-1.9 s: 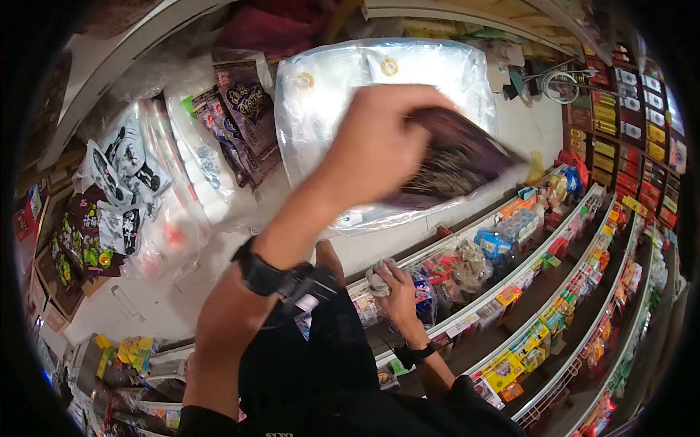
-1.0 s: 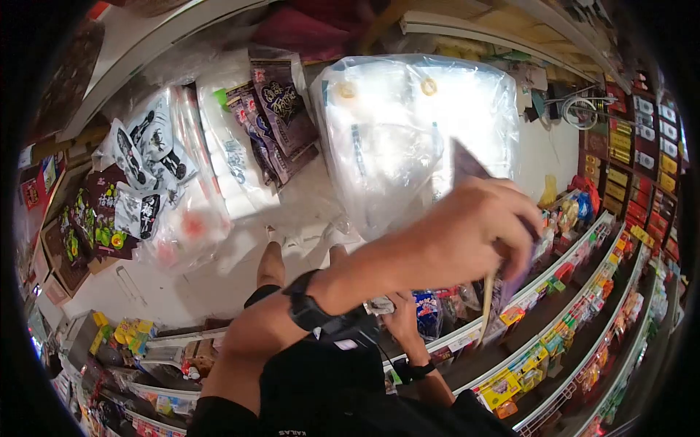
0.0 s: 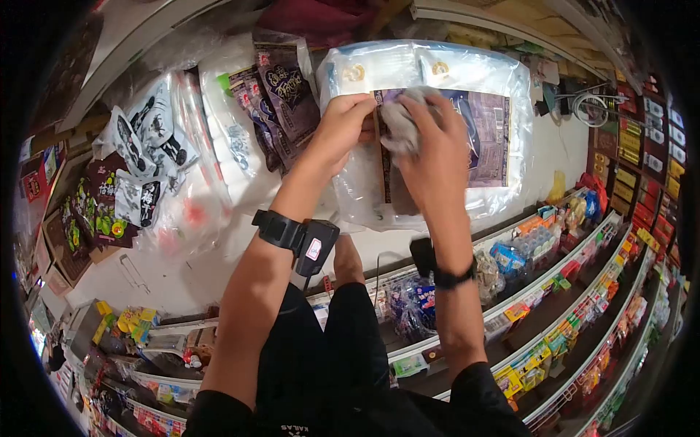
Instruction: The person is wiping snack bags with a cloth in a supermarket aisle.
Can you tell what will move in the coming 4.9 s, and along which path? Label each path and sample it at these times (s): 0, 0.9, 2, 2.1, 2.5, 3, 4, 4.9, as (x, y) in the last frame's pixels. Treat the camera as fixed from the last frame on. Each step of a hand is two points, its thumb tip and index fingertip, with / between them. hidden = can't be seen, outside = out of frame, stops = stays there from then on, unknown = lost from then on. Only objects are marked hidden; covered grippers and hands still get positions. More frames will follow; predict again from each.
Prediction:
gray cloth: (402, 122) (377, 120) (497, 181) (497, 172) (438, 97) (503, 139) (331, 254) (341, 249)
purple snack bag: (459, 142) (449, 139) (446, 143) (446, 142) (431, 142) (438, 145) (213, 149) (209, 134)
left hand: (373, 101)/(387, 105) (359, 88)/(376, 104) (394, 122)/(393, 119) (394, 122)/(391, 120) (385, 123)/(384, 126) (388, 120)/(386, 119) (183, 195)/(187, 190) (281, 145)/(271, 141)
right hand: (407, 151)/(407, 104) (384, 146)/(379, 102) (497, 188)/(514, 156) (494, 177)/(509, 144) (437, 117)/(430, 86) (500, 153)/(507, 127) (348, 274)/(336, 249) (355, 262)/(345, 240)

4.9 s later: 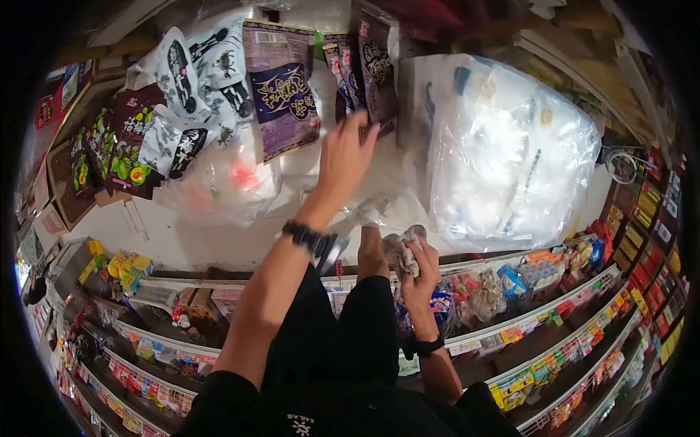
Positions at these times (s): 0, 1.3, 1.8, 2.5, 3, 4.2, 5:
gray cloth: (401, 250) (508, 287) (489, 125) (481, 130) (514, 235) (556, 140) (496, 165)
purple snack bag: (377, 66) (514, 166) (527, 164) (526, 164) (518, 166) (514, 142) (519, 149)
left hand: (373, 129)/(362, 121) (490, 176)/(479, 164) (466, 119)/(475, 130) (455, 110)/(458, 113) (481, 117)/(475, 117) (486, 109)/(484, 119) (487, 101)/(482, 114)
right hand: (411, 266)/(409, 243) (511, 296)/(524, 281) (492, 150)/(505, 110) (480, 164)/(477, 127) (499, 240)/(506, 226) (552, 152)/(560, 124) (484, 188)/(490, 165)

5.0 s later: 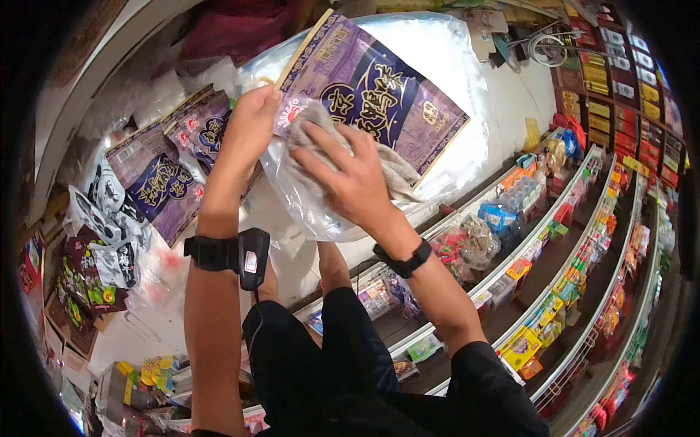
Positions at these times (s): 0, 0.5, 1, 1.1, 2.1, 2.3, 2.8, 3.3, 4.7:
gray cloth: (319, 142) (456, 154) (472, 221) (471, 223) (380, 187) (393, 157) (441, 93) (350, 175) (406, 219)
purple snack bag: (370, 101) (373, 104) (456, 138) (403, 137) (396, 125) (387, 129) (380, 135) (389, 123) (148, 188)
left hand: (281, 89)/(291, 101) (311, 83)/(315, 80) (379, 158)/(426, 159) (332, 157)/(364, 148) (323, 109)/(331, 120) (325, 120)/(332, 119) (326, 123)/(333, 117) (322, 125)/(328, 121) (153, 228)/(155, 225)
right hand: (326, 171)/(306, 149) (459, 174)/(460, 139) (481, 221)/(490, 198) (479, 220)/(491, 199) (386, 210)/(371, 194) (390, 176)/(376, 148) (447, 111)/(439, 79) (359, 192)/(345, 177) (415, 229)/(410, 203)

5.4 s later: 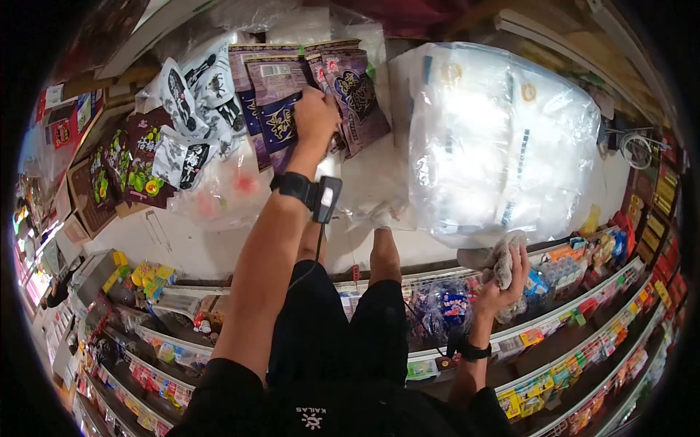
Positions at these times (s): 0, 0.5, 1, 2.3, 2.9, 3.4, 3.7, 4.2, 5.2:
gray cloth: (500, 258) (513, 270) (533, 287) (465, 211) (501, 95) (538, 118) (517, 117) (484, 237) (453, 223)
purple snack bag: (350, 93) (326, 78) (471, 134) (507, 155) (487, 158) (492, 155) (486, 157) (491, 162) (482, 156)
left hand: (336, 97)/(329, 102) (323, 105)/(320, 109) (428, 188)/(426, 175) (469, 79)/(464, 85) (469, 83)/(467, 89) (468, 83)/(464, 95) (468, 87)/(456, 98) (473, 86)/(462, 96) (481, 103)/(468, 101)
right hand: (505, 267)/(512, 246) (513, 273)/(522, 255) (538, 290)/(548, 276) (460, 238)/(455, 216) (508, 122)/(500, 81) (538, 144)/(536, 109) (520, 144)/(514, 109) (480, 256)/(475, 237) (448, 249)/(450, 228)

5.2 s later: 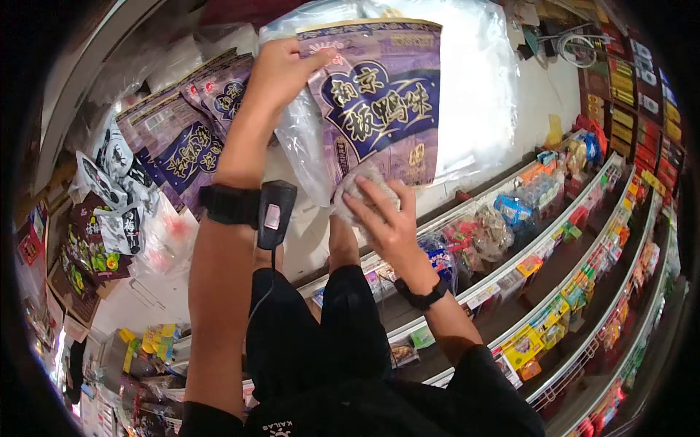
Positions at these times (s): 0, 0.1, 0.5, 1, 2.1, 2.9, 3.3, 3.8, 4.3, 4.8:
gray cloth: (361, 191) (395, 188) (464, 208) (469, 209) (371, 57) (429, 132) (411, 63) (489, 72) (402, 114) (387, 117)
purple snack bag: (377, 107) (378, 99) (441, 98) (412, 94) (421, 92) (414, 95) (414, 100) (391, 103) (187, 137) (213, 111)
left hand: (334, 56)/(324, 60) (332, 53)/(322, 59) (414, 45)/(420, 24) (321, 72)/(337, 58) (333, 97)/(341, 92) (338, 93)/(337, 103) (340, 94)/(335, 105) (271, 127)/(276, 141) (176, 199)/(188, 201) (230, 196)/(234, 207)
right hand: (370, 219)/(356, 198) (399, 207)/(392, 182) (471, 210)/(475, 186) (469, 216)/(474, 189) (384, 80)/(357, 48) (423, 146)/(420, 125) (440, 78)/(417, 47) (496, 73)/(491, 42) (418, 125)/(400, 82) (393, 121)/(376, 89)

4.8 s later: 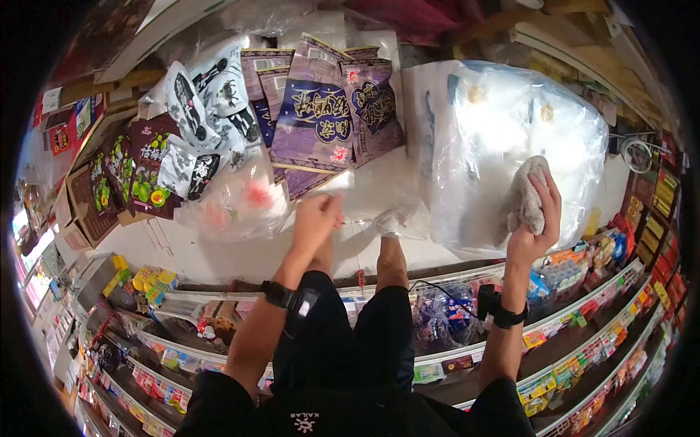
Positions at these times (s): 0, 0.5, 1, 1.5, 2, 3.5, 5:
gray cloth: (529, 197) (527, 205) (575, 269) (614, 263) (513, 155) (549, 219) (530, 246)
purple snack bag: (374, 106) (382, 100) (523, 176) (531, 181) (537, 183) (520, 179) (521, 190)
left hand: (337, 191)/(335, 202) (376, 123)/(379, 116) (488, 206)/(500, 204) (508, 121)/(498, 96) (513, 107)/(508, 111) (502, 112)/(497, 116) (465, 171)/(467, 158)
right hand: (531, 202)/(532, 173) (530, 211)/(530, 185) (583, 276)/(595, 253) (619, 256)/(629, 224) (503, 183)/(504, 147) (543, 220)/(555, 200) (521, 257)/(532, 234)

